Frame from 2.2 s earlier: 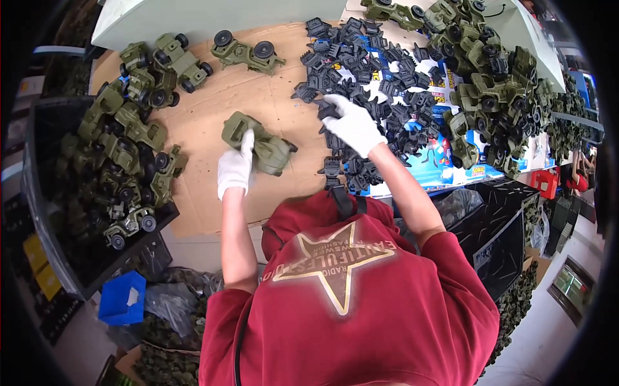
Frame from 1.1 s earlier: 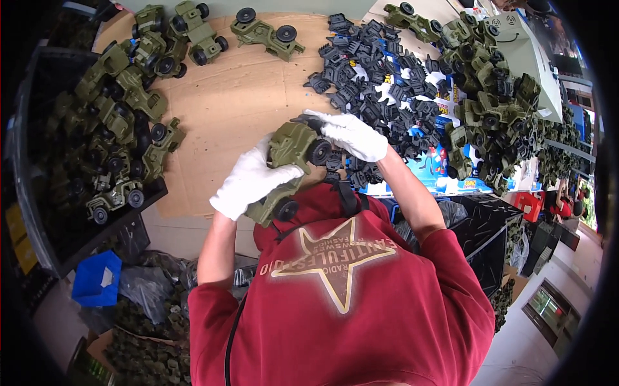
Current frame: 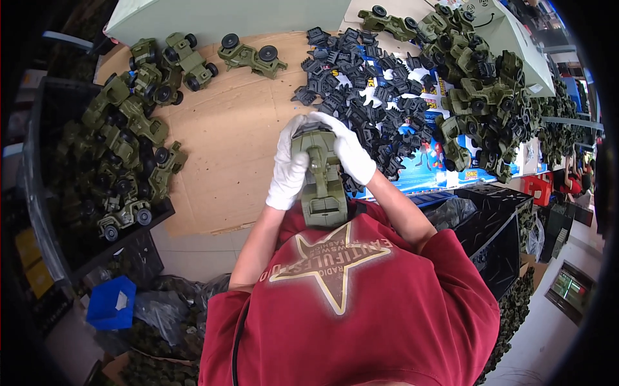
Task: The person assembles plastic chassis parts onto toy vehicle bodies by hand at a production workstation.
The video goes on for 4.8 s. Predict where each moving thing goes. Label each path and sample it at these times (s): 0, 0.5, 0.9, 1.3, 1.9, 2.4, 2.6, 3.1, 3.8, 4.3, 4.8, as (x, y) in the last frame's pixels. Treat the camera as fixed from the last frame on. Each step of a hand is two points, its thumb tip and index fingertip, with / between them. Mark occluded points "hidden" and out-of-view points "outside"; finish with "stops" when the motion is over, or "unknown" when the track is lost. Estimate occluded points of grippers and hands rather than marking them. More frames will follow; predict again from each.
olive green toy jeep: (320, 177) (326, 174) (483, 88) hidden hidden hidden hidden hidden hidden hidden hidden
olive green toy jeep: (251, 56) (251, 56) (251, 56) (258, 60) (288, 141) (312, 167) (315, 170) (327, 173) (355, 150) (483, 54) hidden
black plastic grille part: hidden hidden hidden hidden (341, 95) (330, 116) (331, 119) (321, 125) hidden hidden hidden
left hand: (313, 156)/(299, 116) (315, 131)/(318, 125) (254, 53)/(238, 74) (252, 60)/(246, 62) (298, 147)/(280, 116) (326, 166)/(316, 129) (329, 168)/(319, 131) (328, 163)/(302, 113) (316, 110)/(310, 95) (294, 126)/(293, 126) (288, 156)/(288, 157)
right hand: (321, 139)/(315, 117) (326, 151)/(333, 125) (497, 104)/(486, 89) (377, 90)/(385, 84) (347, 104)/(342, 90) (349, 122)/(333, 111) (348, 126)/(335, 114) (332, 129)/(321, 116) (342, 148)/(340, 127) (495, 54)/(488, 46) (400, 35)/(399, 22)

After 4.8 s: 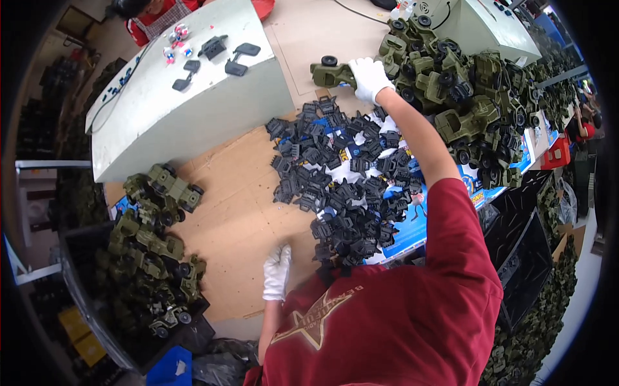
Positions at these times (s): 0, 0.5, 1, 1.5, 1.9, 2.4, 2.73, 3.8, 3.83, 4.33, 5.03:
olive green toy jeep: (340, 74) (312, 187) (280, 273) (284, 285) (296, 290) (297, 291) (295, 289) (298, 298) (299, 300) (288, 264) hidden
black plastic grille part: hidden hidden (288, 170) (291, 236) (300, 233) (301, 235) (297, 238) (288, 257) (288, 258) hidden hidden
left hand: (287, 247)/(289, 246) (286, 226)/(256, 202) (288, 273)/(265, 237) (267, 266)/(283, 244) (272, 262)/(300, 250) (276, 261)/(301, 250) (275, 259)/(301, 249) (279, 276)/(282, 245) (279, 278)/(283, 245) (254, 230)/(250, 212) (226, 214)/(208, 211)
right hand: (357, 81)/(351, 66) (349, 194)/(335, 187) (293, 191)/(281, 173) (297, 238)/(286, 221) (314, 238)/(301, 225) (317, 238)/(299, 228) (314, 241)/(297, 230) (294, 273)/(290, 253) (295, 272)/(290, 253) (295, 286)/(285, 254) (496, 104)/(486, 95)

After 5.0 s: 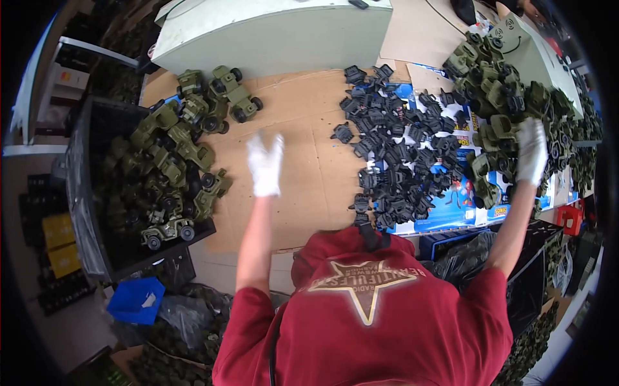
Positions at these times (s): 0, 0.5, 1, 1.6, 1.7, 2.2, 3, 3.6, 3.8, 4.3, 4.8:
olive green toy jeep: (235, 93) (257, 124) (313, 200) (312, 182) (310, 182) (319, 219) (329, 227) (348, 218) (342, 220) (343, 219) (534, 148)
black plastic grille part: (342, 132) (341, 131) (345, 145) (343, 142) (349, 144) (351, 167) (353, 173) (346, 168) (339, 174) hidden hidden
left hand: (278, 136)/(257, 131) (265, 138)/(244, 134) (319, 198)/(304, 188) (302, 188)/(321, 166) (311, 190)/(334, 174) (332, 221)/(327, 194) (348, 220)/(345, 205) (359, 195)/(326, 154) (343, 202)/(329, 164) (333, 182)/(323, 162) (353, 164)/(351, 152)
right hand: (539, 125)/(532, 117) (348, 144)/(349, 130) (337, 153)/(344, 138) (339, 150)/(344, 134) (347, 153)/(352, 136) (359, 176)/(351, 158) (370, 181)/(353, 168) (362, 154)/(340, 161) (350, 185)/(342, 163) (336, 179)/(339, 163) (557, 154)/(542, 136)

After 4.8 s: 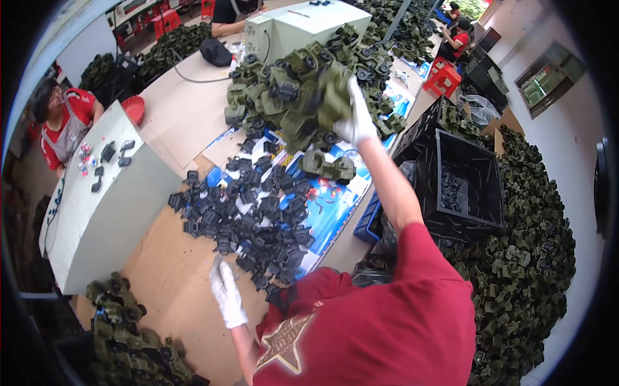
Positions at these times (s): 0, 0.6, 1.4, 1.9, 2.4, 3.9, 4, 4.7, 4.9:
left hand: (223, 266)/(219, 256) (241, 310)/(221, 306) (269, 286)/(241, 268) (260, 290)/(236, 279) (175, 312)/(150, 313) (166, 368)/(158, 380) (161, 357)/(152, 367) (172, 365)/(173, 373) (177, 339)/(172, 344)
right hand: (352, 80)/(334, 82) (301, 227)/(308, 197) (250, 138)/(270, 128) (218, 153)/(227, 144) (220, 192)/(220, 174) (134, 314)/(121, 306) (140, 298)/(129, 289) (134, 355)/(129, 335) (136, 343)/(144, 324)

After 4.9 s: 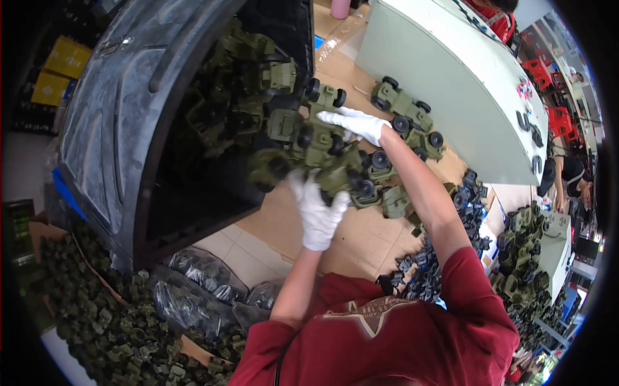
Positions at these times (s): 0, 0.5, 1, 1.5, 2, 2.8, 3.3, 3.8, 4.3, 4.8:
olive green toy jeep: hidden hidden (332, 201) (332, 201) (332, 201) (344, 243) (364, 264) (384, 284) (388, 290) (388, 291)
black plastic grille part: hidden hidden hidden hidden hidden hidden (397, 258) (436, 268) stops
left hand: (349, 193)/(324, 173) (332, 195)/(320, 175) (289, 132)/(258, 128) (306, 179)/(294, 169) (271, 134)/(238, 111) (378, 261)/(371, 218) unknown
right hand: (320, 118)/(329, 119) (323, 105)/(337, 88) (295, 112)/(285, 94) (389, 111)/(402, 93) (394, 268)/(406, 251) (397, 254)/(405, 251) (398, 263)/(397, 250) (441, 280)/(433, 257) (444, 285)/(431, 260) (445, 284)/(434, 261)

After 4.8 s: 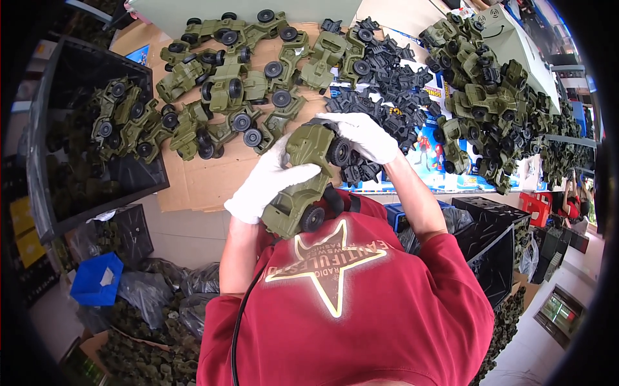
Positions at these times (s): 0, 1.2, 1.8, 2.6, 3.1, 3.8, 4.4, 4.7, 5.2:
olive green toy jeep: (303, 179) (314, 143) hidden hidden hidden hidden hidden hidden hidden
olive green toy jeep: (275, 121) (275, 121) (275, 121) (298, 159) (299, 147) (315, 164) (322, 168) (321, 163) (335, 167)
black plastic grille part: hidden hidden hidden (336, 97) (352, 126) (347, 110) (345, 118) (343, 116) (327, 110)
left hand: (317, 168)/(312, 135) (303, 102)/(288, 80) (279, 139)/(256, 115) (306, 158)/(300, 124) (304, 172)/(296, 154) (332, 159)/(318, 121) (339, 162)/(321, 128) (340, 158)/(313, 118) (320, 130)/(315, 98)
right hand: (340, 127)/(317, 116) (335, 150)/(319, 134) (455, 99)/(448, 94) (338, 100)/(336, 92) (360, 120)/(357, 115) (365, 120)/(350, 105) (363, 126)/(343, 117) (354, 126)/(343, 110) (330, 146)/(329, 105)

